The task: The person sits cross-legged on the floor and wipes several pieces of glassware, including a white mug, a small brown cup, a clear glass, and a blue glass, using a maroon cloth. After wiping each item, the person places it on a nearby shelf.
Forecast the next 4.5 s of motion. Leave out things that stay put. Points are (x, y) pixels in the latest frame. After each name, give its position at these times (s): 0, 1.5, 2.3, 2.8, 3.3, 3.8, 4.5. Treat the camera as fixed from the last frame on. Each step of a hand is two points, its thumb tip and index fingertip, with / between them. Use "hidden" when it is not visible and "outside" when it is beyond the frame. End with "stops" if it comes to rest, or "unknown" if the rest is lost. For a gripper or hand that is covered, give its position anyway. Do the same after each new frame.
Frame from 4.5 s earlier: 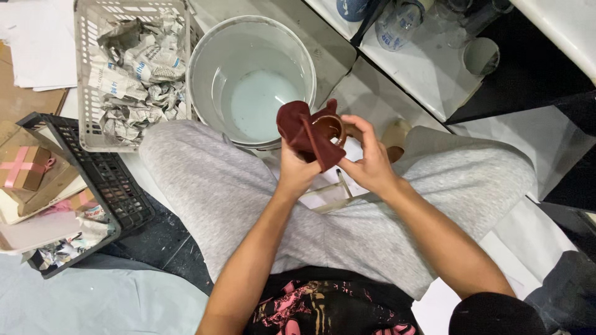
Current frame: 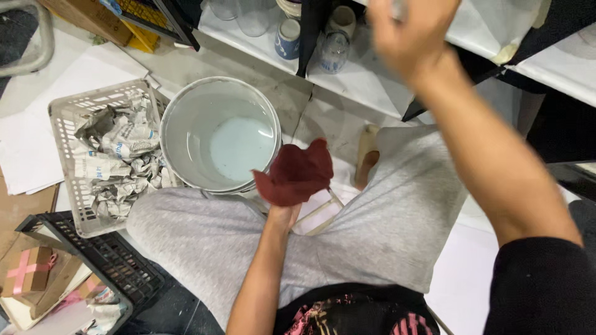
maroon cloth: (296, 173) (280, 164) (269, 166) (274, 172) (260, 162) (274, 157) (276, 159)
small white patterned saucer: hidden (305, 108) (282, 158) (284, 162) (289, 161) (298, 157) (302, 163)
left hand: (276, 157)/(307, 167) (245, 157)/(271, 140) (262, 153)/(278, 138) (263, 153)/(281, 151) (267, 157)/(275, 154) (290, 162)/(289, 153) (286, 156)/(292, 156)
right hand: (352, 30)/(359, 28) (326, 119)/(324, 126) (303, 183)/(304, 150) (304, 132)/(301, 152) (303, 151)/(302, 146) (310, 148)/(310, 140) (308, 146)/(306, 140)

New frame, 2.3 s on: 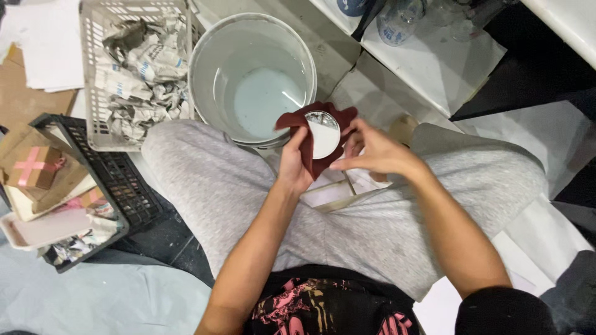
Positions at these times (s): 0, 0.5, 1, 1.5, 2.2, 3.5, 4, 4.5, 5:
maroon cloth: (305, 140) (308, 147) (294, 133) (311, 132) (312, 135) (315, 136) (311, 133) (320, 156) (317, 136)
small white patterned saucer: (321, 135) (321, 140) (326, 141) (337, 139) (339, 146) (334, 153) (334, 131) (341, 164) (338, 140)
left hand: (304, 124)/(323, 113) (303, 124)/(321, 128) (304, 130)/(311, 129) (327, 142)/(328, 132) (323, 134)/(328, 136) (335, 143)/(331, 135) (324, 141)/(323, 127) (333, 146)/(334, 145) (331, 156)/(326, 132)
right hand: (337, 168)/(345, 134) (354, 115)/(339, 135) (346, 134)/(345, 129) (354, 133)/(355, 125) (354, 131)/(353, 124) (344, 135)/(341, 130) (349, 126)/(350, 112) (344, 140)/(338, 133) (351, 131)/(348, 122)

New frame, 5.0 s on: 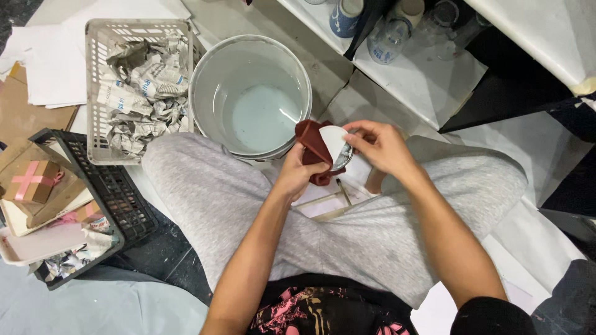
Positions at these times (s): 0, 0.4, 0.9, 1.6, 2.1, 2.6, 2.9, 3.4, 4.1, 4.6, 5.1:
maroon cloth: (313, 144) (312, 150) (302, 145) (301, 145) (299, 136) (306, 142) (301, 138) (302, 144) (304, 135) (313, 139) (291, 224)
small white patterned saucer: (333, 148) (326, 171) (322, 151) (323, 149) (322, 145) (325, 144) (320, 145) (326, 159) (455, 68) (534, 13) hidden
left hand: (327, 164)/(322, 141) (324, 153)/(322, 148) (308, 144)/(311, 134) (312, 143)/(311, 133) (311, 139)/(307, 128) (315, 140)/(311, 130) (319, 145)/(306, 128) (313, 138)/(317, 142) (257, 125)/(288, 103) (303, 175)/(307, 137) (327, 228)/(343, 200)
right hand: (346, 139)/(343, 131) (331, 150)/(323, 145) (327, 153)/(319, 123) (326, 147)/(323, 131) (327, 147)/(328, 134) (331, 142)/(334, 120) (347, 128)/(349, 111) (332, 152)/(335, 149) (474, 94)/(467, 87) (550, 16)/(527, 23) (545, 36)/(557, 9)

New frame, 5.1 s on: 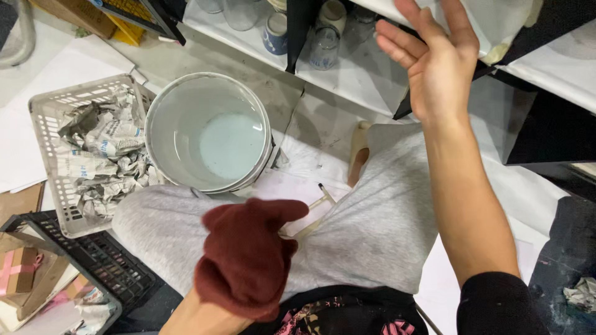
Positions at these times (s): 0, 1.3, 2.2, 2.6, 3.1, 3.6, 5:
maroon cloth: (247, 256) (247, 165) (244, 182) (237, 184) (243, 187) (227, 180) (240, 176)
clear glass with blue print: (324, 48) (335, 46) (264, 164) (258, 169) (271, 167) (254, 165) (265, 178)
left hand: (285, 249)/(292, 219) (290, 160)/(280, 150) (276, 158)/(265, 146) (265, 168)/(254, 150) (276, 170)/(259, 148) (226, 149)/(240, 145) (257, 148)/(268, 149)
right hand: (433, 17)/outside (320, 47)/(345, 39) (285, 190)/(274, 141) (296, 173)/(278, 134) (273, 195)/(271, 153) (263, 199)/(268, 160) (279, 210)/(266, 138)

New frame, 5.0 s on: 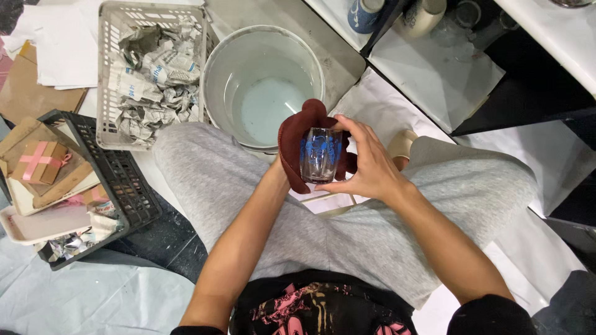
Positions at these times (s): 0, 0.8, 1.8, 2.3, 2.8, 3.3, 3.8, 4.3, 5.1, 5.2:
maroon cloth: (295, 144) (301, 146) (306, 159) (312, 150) (307, 150) (311, 155) (306, 165) (328, 172) (323, 167) (333, 161)
clear glass with blue print: (319, 154) (325, 151) (328, 152) (334, 151) (331, 144) (333, 138) (319, 132) (338, 141) (312, 131) (311, 137)
left hand: (324, 123)/(331, 127) (316, 121)/(328, 124) (307, 140)/(337, 129) (318, 133)/(332, 129) (302, 121)/(337, 124) (305, 121)/(341, 127) (297, 117)/(322, 121) (313, 124)/(343, 131) (288, 126)/(320, 120) (285, 123)/(317, 116)
right hand: (321, 191)/(339, 116) (325, 184)/(333, 125) (323, 186)/(343, 116) (330, 180)/(337, 122) (325, 178)/(345, 109) (328, 169)/(350, 112) (312, 187)/(328, 142) (346, 159)/(352, 136) (348, 153)/(338, 142) (349, 149)/(341, 138)

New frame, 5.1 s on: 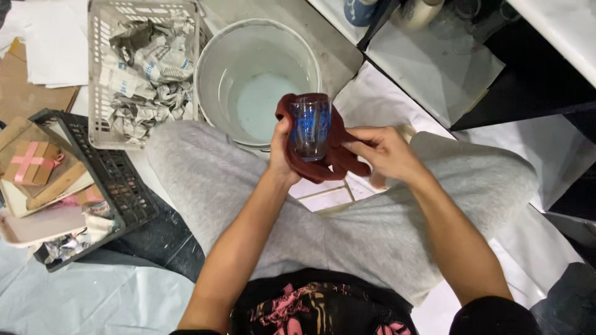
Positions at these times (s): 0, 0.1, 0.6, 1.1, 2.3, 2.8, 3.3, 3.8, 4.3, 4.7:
maroon cloth: (321, 163) (331, 157) (294, 133) (301, 121) (324, 148) (320, 152) (310, 130) (331, 158) (311, 140) (327, 149)
clear glass with blue print: (310, 127) (309, 132) (314, 123) (339, 130) (345, 142) (341, 138) (339, 144) (345, 176) (334, 146) (352, 157)
left hand: (286, 121)/(318, 116) (282, 119)/(315, 111) (282, 118)/(320, 112) (312, 130)/(318, 120) (344, 157)/(346, 150) (331, 142)/(331, 144) (347, 165)/(341, 151) (344, 194)/(331, 180) (347, 166)/(340, 155) (361, 185)/(351, 165)
right hand: (348, 149)/(337, 137) (348, 144)/(340, 133) (338, 151)/(355, 113) (350, 138)/(357, 107) (363, 121)/(345, 120) (337, 156)/(340, 120) (354, 127)/(334, 130) (335, 132)/(334, 135) (350, 139)/(334, 139) (365, 125)/(336, 143)

